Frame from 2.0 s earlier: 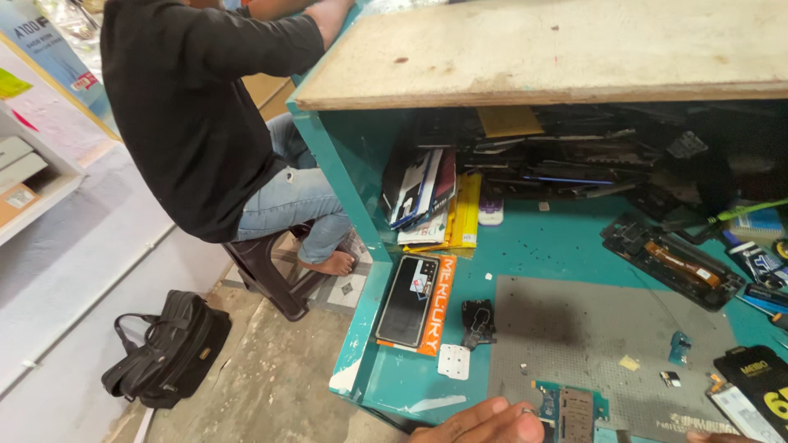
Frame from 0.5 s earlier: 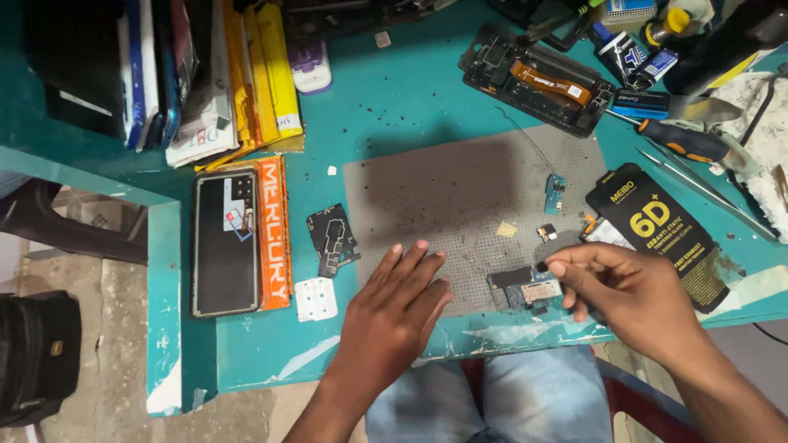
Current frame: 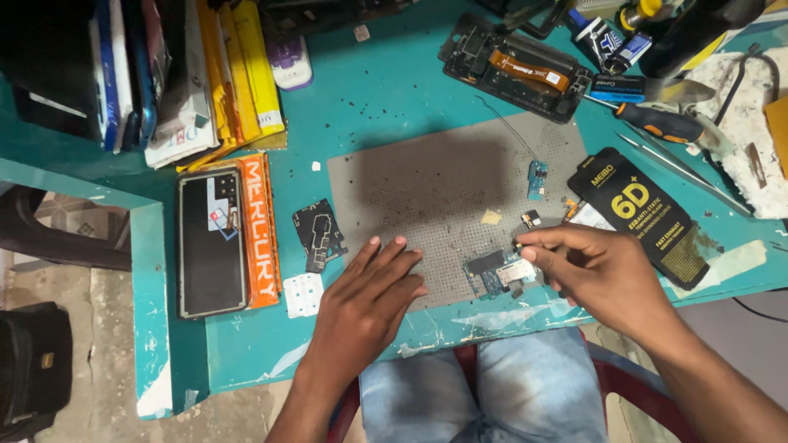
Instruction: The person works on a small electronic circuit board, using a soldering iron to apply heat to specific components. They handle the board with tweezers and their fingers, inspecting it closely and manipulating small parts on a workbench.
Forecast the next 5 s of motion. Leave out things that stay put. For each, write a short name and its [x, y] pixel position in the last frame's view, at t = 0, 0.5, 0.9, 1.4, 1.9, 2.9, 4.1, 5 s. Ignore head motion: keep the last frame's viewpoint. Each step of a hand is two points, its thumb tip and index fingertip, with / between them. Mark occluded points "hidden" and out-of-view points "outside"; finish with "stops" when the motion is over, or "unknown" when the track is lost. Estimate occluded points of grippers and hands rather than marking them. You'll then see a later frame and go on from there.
blue phone motherboard: [501, 272] [501, 272] [488, 242] [490, 235] [495, 237] [498, 234] [491, 232] [480, 228]
left hand: [422, 293]/[418, 280] [415, 274]/[417, 257] [488, 291]/[479, 267] [492, 261]/[482, 249] [484, 251]/[480, 245] [499, 266]/[491, 268] [501, 267]/[496, 258] [488, 257]/[472, 254]
right hand: [531, 257]/[520, 241] [545, 271]/[538, 245] [528, 286]/[526, 248] [539, 267]/[521, 246] [552, 274]/[528, 255] [537, 259]/[521, 240] [533, 254]/[518, 233] [513, 261]/[512, 237]

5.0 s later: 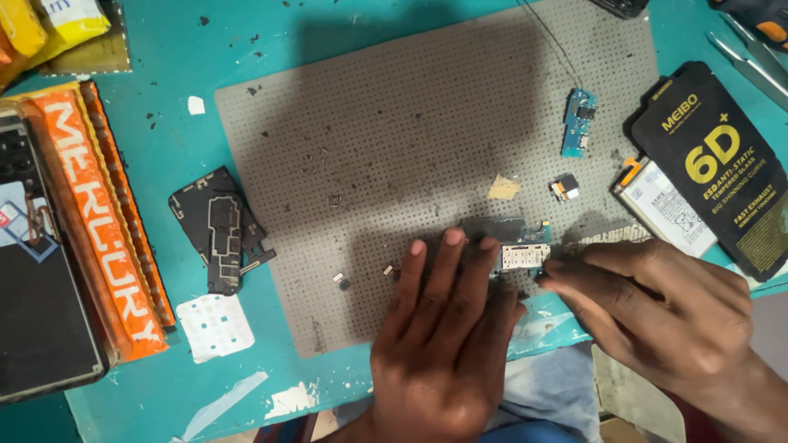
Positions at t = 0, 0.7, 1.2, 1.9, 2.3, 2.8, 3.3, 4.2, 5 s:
blue phone motherboard: [512, 247] [511, 244] [508, 240] [501, 250] [501, 257] [509, 253] [504, 244] [502, 273] outside
left hand: [525, 305]/[498, 294] [513, 304]/[500, 291] [512, 307]/[499, 296] [517, 324]/[507, 312] [521, 328]/[512, 317] [516, 317]/[507, 305] [515, 316]/[503, 298] [536, 361]/[516, 347] outside
right hand: [552, 290]/[561, 261] [556, 281]/[550, 256] [556, 281]/[548, 257] [548, 290]/[555, 252] [556, 294]/[560, 248] [557, 288]/[557, 259] [555, 281]/[558, 260] [565, 277]/[568, 258] outside

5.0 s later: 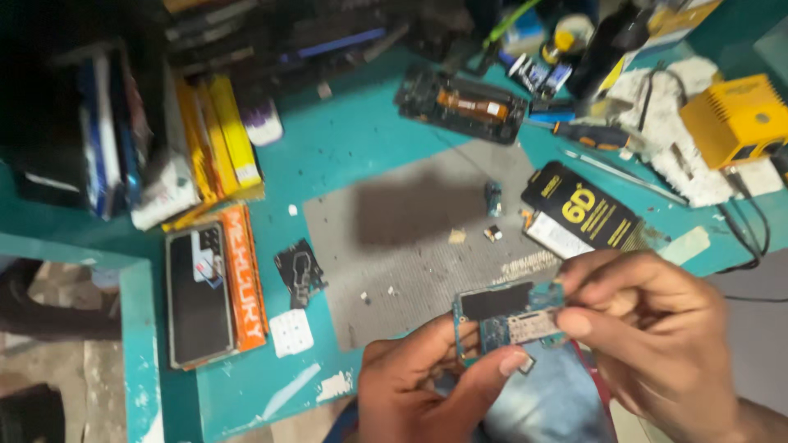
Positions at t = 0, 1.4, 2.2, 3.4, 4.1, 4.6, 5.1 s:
blue phone motherboard: [508, 320] [509, 302] [513, 300] [539, 308] [555, 315] [597, 297] [606, 294]
small black camera module: [526, 364] [534, 362] [547, 368] [571, 381] [596, 382] [571, 362] [567, 366]
left hand: [518, 363]/[507, 316] [506, 355]/[512, 298] [500, 342]/[514, 295] [506, 347]/[516, 308] [528, 382]/[544, 328] [537, 392]/[544, 356] [551, 384]/[541, 363]
right hand: [580, 325]/[595, 300] [585, 295]/[590, 279] [592, 298]/[595, 279] [607, 333]/[638, 322] [629, 334]/[660, 332] [620, 318]/[645, 273] [608, 324]/[620, 281]

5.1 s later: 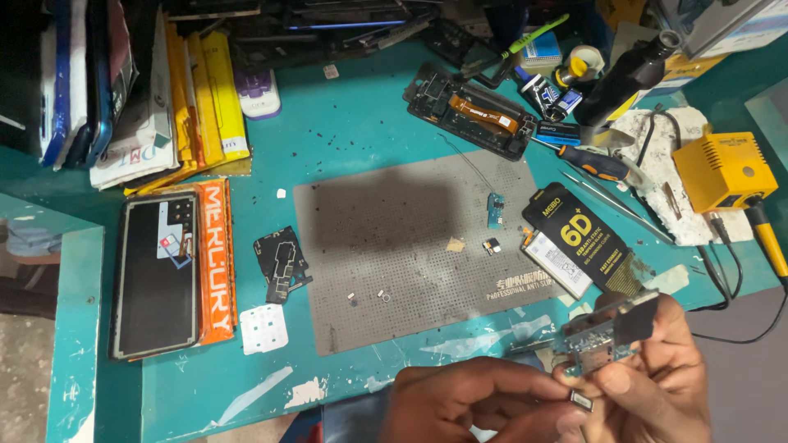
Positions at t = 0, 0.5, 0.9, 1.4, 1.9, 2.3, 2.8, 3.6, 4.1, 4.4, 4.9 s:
blue phone motherboard: [608, 335] [644, 369] [654, 364] [657, 355] [668, 371] [654, 362] [645, 363] [611, 326] [604, 323] [599, 320] [599, 319]
small black camera module: [581, 400] [576, 407] [569, 402] [569, 410] [559, 402] [555, 400] [561, 408] [558, 396] stops
left hand: [565, 417]/[554, 396] [560, 430]/[555, 400] [576, 424]/[575, 392] [564, 429]/[562, 404] [563, 418]/[547, 387] [554, 410]/[542, 387] [565, 414]/[548, 391] stops
right hand: [611, 363]/[621, 323] [604, 376]/[647, 348] [611, 372]/[647, 339] [613, 380]/[634, 340] [612, 378]/[645, 352] [611, 369]/[640, 365] [604, 375]/[643, 372] [613, 370]/[620, 307] [617, 370]/[641, 349] [616, 370]/[645, 359] [619, 368]/[646, 353]

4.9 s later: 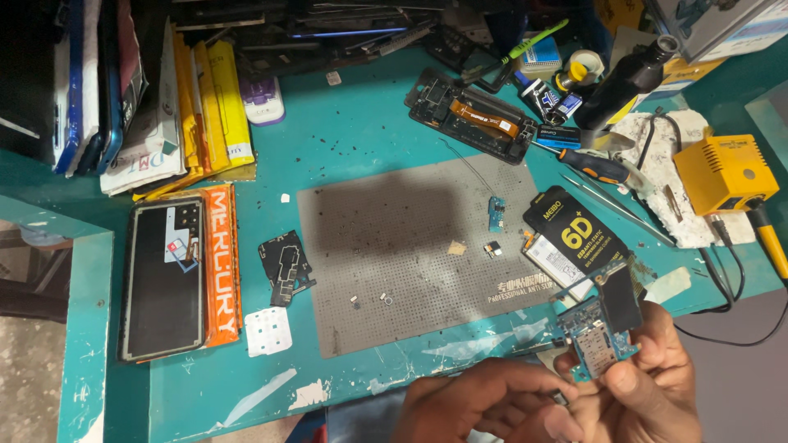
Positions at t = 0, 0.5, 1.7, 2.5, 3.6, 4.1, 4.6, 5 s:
blue phone motherboard: [598, 320] [601, 322] [624, 328] [625, 326] [603, 315] [601, 311] stops
small black camera module: [559, 399] [553, 396] [553, 384] [544, 376] [542, 374] [546, 372] [550, 376] [551, 376]
left hand: [557, 416]/[552, 393] [549, 407]/[547, 391] [554, 399]/[540, 381] [541, 386]/[546, 377] [541, 385]/[544, 376] [538, 381]/[550, 375] [543, 388]/[547, 377] [545, 392]/[541, 378]
right hand: [619, 368]/[646, 353] [616, 367]/[646, 355] [634, 360]/[637, 305] [637, 359]/[664, 347] [612, 347]/[622, 322] [618, 348]/[645, 351] [619, 352]/[646, 354] [620, 350]/[649, 367]

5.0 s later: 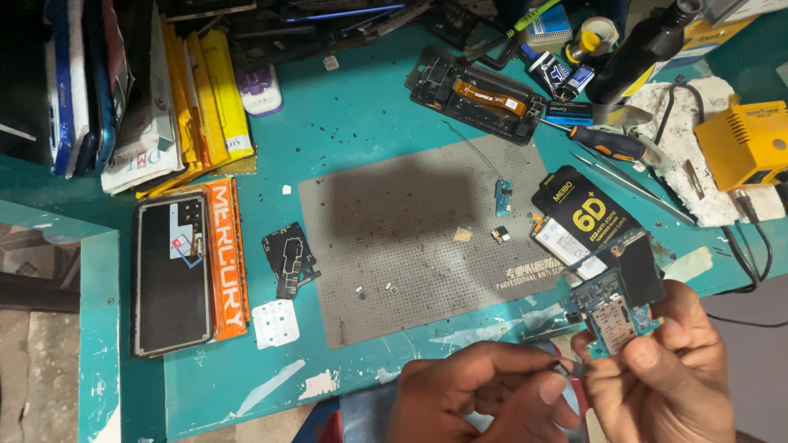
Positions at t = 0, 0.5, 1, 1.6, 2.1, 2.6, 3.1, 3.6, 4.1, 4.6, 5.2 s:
blue phone motherboard: [614, 295] [612, 292] [610, 291] [608, 287] [614, 289] [606, 291] [510, 242] [485, 251] [472, 249] [457, 265] [460, 278]
small black camera module: [561, 369] [563, 369] [564, 369] [568, 372] [569, 375] [555, 363] [438, 293] [433, 293] hidden hidden hidden
left hand: [554, 386]/[551, 370] [551, 382]/[557, 380] [551, 376]/[558, 385] [553, 377]/[562, 388] [553, 379]/[561, 392] [544, 376]/[547, 375] [434, 304]/[421, 307] [423, 300]/[408, 306] [418, 306]/[409, 293] [420, 314]/[403, 299] [412, 304]/[396, 299]
right hand: [639, 338]/[672, 355] [638, 339]/[661, 336] [640, 334]/[672, 353] [638, 332]/[670, 349] [638, 329]/[663, 337] [631, 332]/[662, 337] [559, 276]/[571, 267] [521, 262]/[529, 255] [515, 262]/[517, 256] [487, 269]/[488, 258] [499, 299]/[502, 276]

